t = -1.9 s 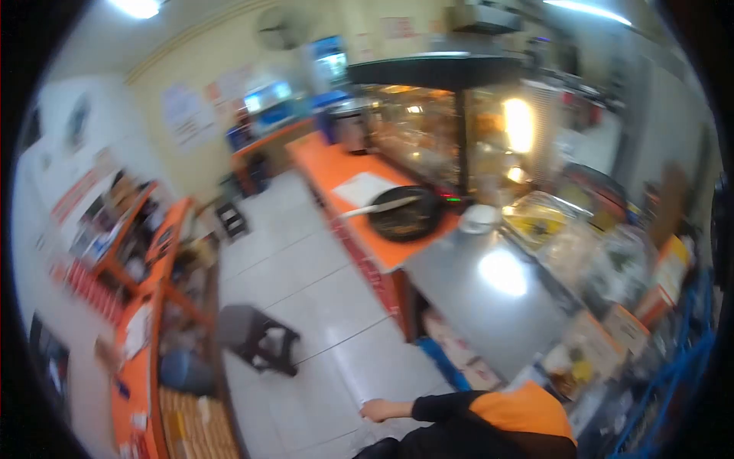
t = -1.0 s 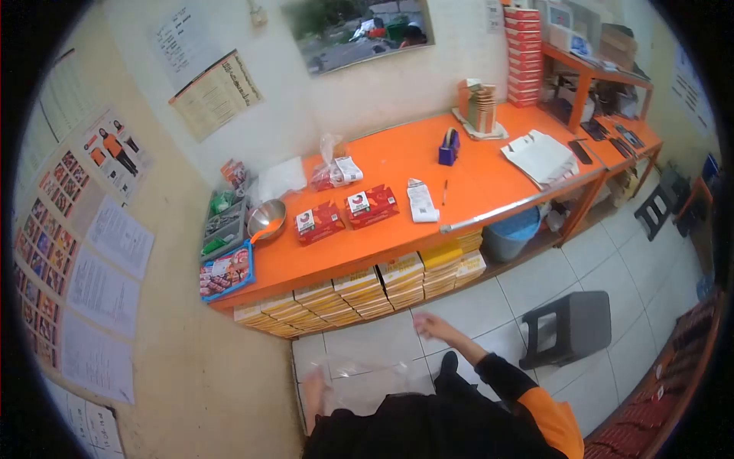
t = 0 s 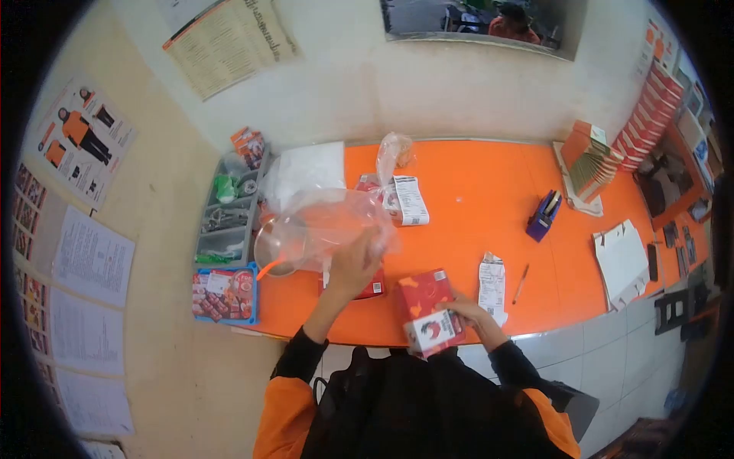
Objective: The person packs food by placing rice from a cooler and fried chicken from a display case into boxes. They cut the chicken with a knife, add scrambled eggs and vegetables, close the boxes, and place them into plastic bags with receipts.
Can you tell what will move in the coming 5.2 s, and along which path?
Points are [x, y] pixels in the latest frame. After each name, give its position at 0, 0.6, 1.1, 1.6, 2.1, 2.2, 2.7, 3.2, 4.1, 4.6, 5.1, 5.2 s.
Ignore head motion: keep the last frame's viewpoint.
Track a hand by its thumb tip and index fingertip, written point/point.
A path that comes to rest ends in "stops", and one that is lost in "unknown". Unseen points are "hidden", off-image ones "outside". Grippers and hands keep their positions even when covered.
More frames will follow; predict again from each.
clear plastic bag: [330, 227] [426, 286] [479, 289] [431, 303] [419, 308] [419, 308] [425, 295] [423, 301] [426, 289] [405, 290] [340, 267] [295, 266]
red food box: [429, 312] [411, 251] [463, 286] [420, 286] [416, 300] [416, 300] [416, 300] [416, 300] hidden hidden hidden hidden
red food box: [358, 282] [358, 282] [358, 282] [358, 282] [348, 277] [344, 269] [483, 323] [426, 277] [421, 279] [415, 278] [383, 273] [377, 274]
left hand: [380, 253]/[374, 230] [441, 339]/[445, 319] [438, 290]/[445, 282] [432, 353]/[438, 347] [354, 293]/[351, 291] [350, 295]/[345, 290] [430, 347]/[419, 343] [410, 352]/[411, 352] [443, 328]/[428, 332] [369, 321]/[342, 319] [303, 276]/[287, 239] [288, 276]/[283, 241]
right hand: [435, 302]/[434, 285] [427, 270]/[420, 256] [481, 271]/[469, 267] [440, 315]/[433, 312] [333, 270]/[333, 256] [328, 265]/[329, 254] [454, 308]/[452, 309] [433, 263]/[430, 263] [445, 254]/[430, 223] [442, 192]/[439, 201] [416, 236]/[413, 226] [334, 201]/[329, 190]

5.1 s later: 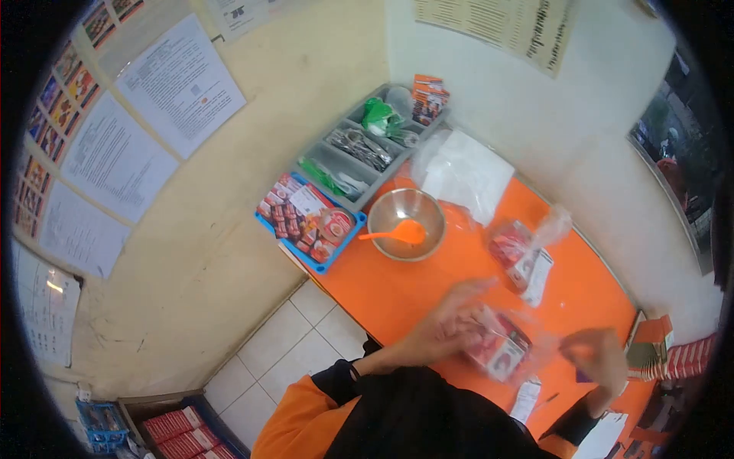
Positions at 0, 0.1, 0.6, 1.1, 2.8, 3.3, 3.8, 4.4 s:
clear plastic bag: [502, 342] [479, 323] [510, 301] [510, 301] [510, 301] [486, 344] [473, 329] [530, 366]
left hand: [479, 338]/[485, 283] [461, 324]/[476, 278] [340, 229]/[341, 213] [346, 140]/[351, 131] [445, 139]/[498, 143] [464, 314]/[468, 302] [447, 324]/[451, 288] [482, 363]/[477, 331]
right hand: [566, 359]/[570, 349] [554, 291]/[556, 275] [326, 183]/[330, 171] [379, 127]/[381, 128] [511, 165]/[523, 134] [473, 335]/[478, 324] [426, 303]/[430, 297] [549, 410]/[568, 391]

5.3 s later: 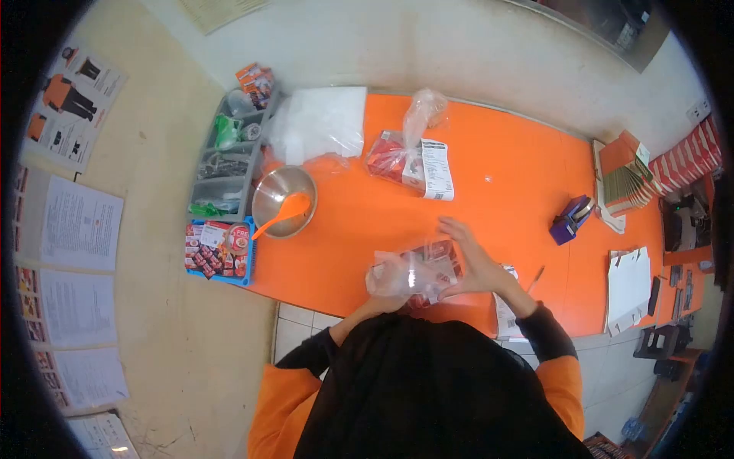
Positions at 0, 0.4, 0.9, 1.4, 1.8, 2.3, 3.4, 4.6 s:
clear plastic bag: [413, 273] [410, 271] [353, 277] [336, 277] [334, 270] [326, 246] [325, 236] [328, 241]
red food box: [422, 273] [405, 289] [370, 298] [350, 293] [356, 271] [348, 249] [338, 245] [337, 246]
left hand: [429, 279]/[431, 269] [434, 236]/[439, 227] [353, 250]/[363, 226] [325, 284]/[321, 270] [319, 287]/[321, 279] [313, 262]/[314, 254] [312, 239]/[314, 227] [318, 253]/[314, 241]
right hand: [433, 294]/[428, 246] [407, 279]/[402, 274] [336, 278]/[321, 273] [310, 283]/[299, 265] [233, 181]/[232, 176] [256, 176]/[256, 173] [317, 246]/[320, 238] [364, 246]/[366, 238]

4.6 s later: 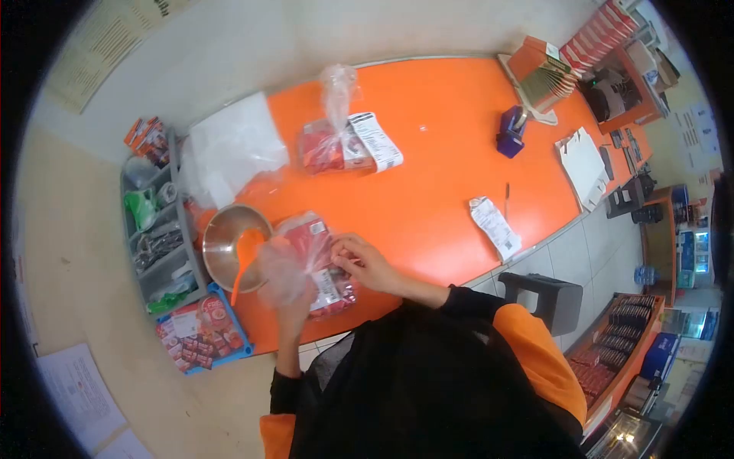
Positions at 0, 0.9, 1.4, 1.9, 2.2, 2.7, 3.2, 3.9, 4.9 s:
clear plastic bag: [307, 264] [301, 267] [301, 267] [301, 267] [301, 267] [301, 267] [297, 259] [454, 168] hidden
red food box: [318, 264] [310, 265] [310, 265] [310, 265] [310, 265] [310, 265] [305, 259] [459, 177] hidden
long paper receipt: [495, 227] [495, 227] [495, 227] [491, 227] [485, 248] [386, 310] [332, 295] [429, 206] hidden
strip of clear tape: hidden [526, 171] [520, 169] [484, 207] [478, 226] [367, 294] [316, 281] hidden hidden
left hand: [311, 282]/[298, 272] [517, 146]/[518, 149] [508, 156]/[506, 155] [471, 219]/[468, 221] [455, 237]/[456, 238] [343, 317]/[341, 314] [298, 303]/[297, 298] [415, 174]/[404, 164] [498, 409]/[492, 410]
right hand: [356, 249]/[353, 241] [529, 186]/[527, 189] [529, 183]/[530, 185] [492, 202]/[498, 196] [501, 226]/[509, 218] [393, 276]/[403, 271] [337, 267]/[344, 264] [465, 187]/[441, 193] outside

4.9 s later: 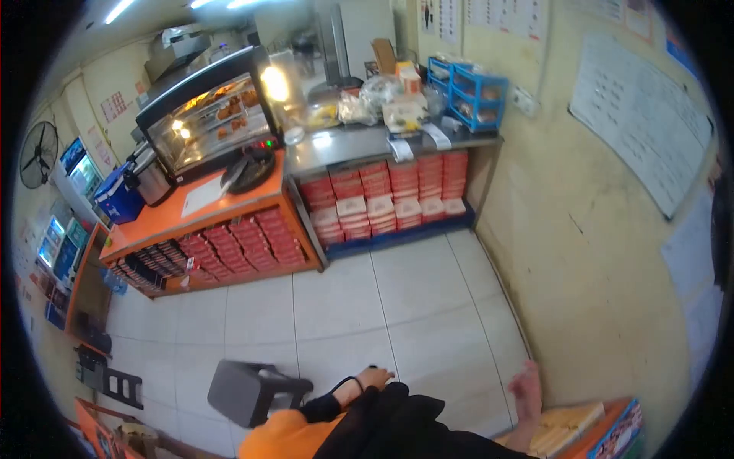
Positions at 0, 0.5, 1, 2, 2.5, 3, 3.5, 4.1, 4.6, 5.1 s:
orange Mang Katsu meal box: [404, 116] [404, 116] [404, 116] [404, 116] [371, 124] [378, 129] [337, 147] [416, 441] outside hidden
paper receipt: [400, 148] [400, 148] [400, 148] [400, 148] [400, 148] [371, 152] [348, 185] [522, 375] outside outside
left hand: [387, 386]/[390, 379] [354, 250]/[362, 262] [367, 191]/[364, 192] [350, 165]/[349, 161] [367, 180]/[363, 178] [366, 155]/[363, 152] [355, 187]/[340, 189] [528, 379]/[522, 392] outside outside
right hand: [527, 388]/[528, 370] [412, 230]/[403, 224] [420, 128]/[424, 130] [398, 133]/[398, 135] [383, 131]/[386, 137] [399, 132]/[397, 138] [363, 139]/[358, 147] [381, 403]/[380, 407] outside outside

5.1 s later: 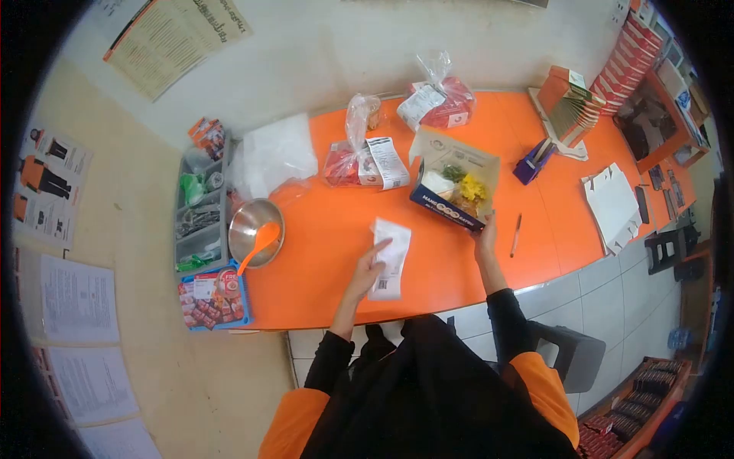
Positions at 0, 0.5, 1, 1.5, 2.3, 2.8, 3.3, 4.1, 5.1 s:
orange Mang Katsu meal box: [454, 181] [439, 197] [440, 202] [440, 202] [440, 202] [437, 209] [432, 208] [381, 198] [381, 198]
paper receipt: [389, 259] [425, 264] [414, 275] [400, 277] [373, 241] [365, 242] stops
orange pen: [516, 234] [516, 234] [517, 235] [435, 257] [450, 266] stops
clear plastic bag: hidden hidden hidden hidden hidden hidden hidden [266, 157] [312, 138]
left hand: [386, 270]/[390, 241] [417, 266]/[405, 243] [409, 280]/[407, 267] [397, 282]/[387, 252] [376, 241]/[360, 217] [402, 193]/[402, 183] [400, 228]/[410, 202] [339, 256]/[338, 237] [273, 187]/[276, 183]
right hand: [490, 211]/[483, 212] [476, 218]/[467, 219] [513, 236]/[518, 226] [417, 256]/[414, 259] [454, 262]/[455, 250] [481, 208]/[484, 199] [455, 241]/[467, 216] [274, 174]/[274, 169] [323, 106]/[318, 112]

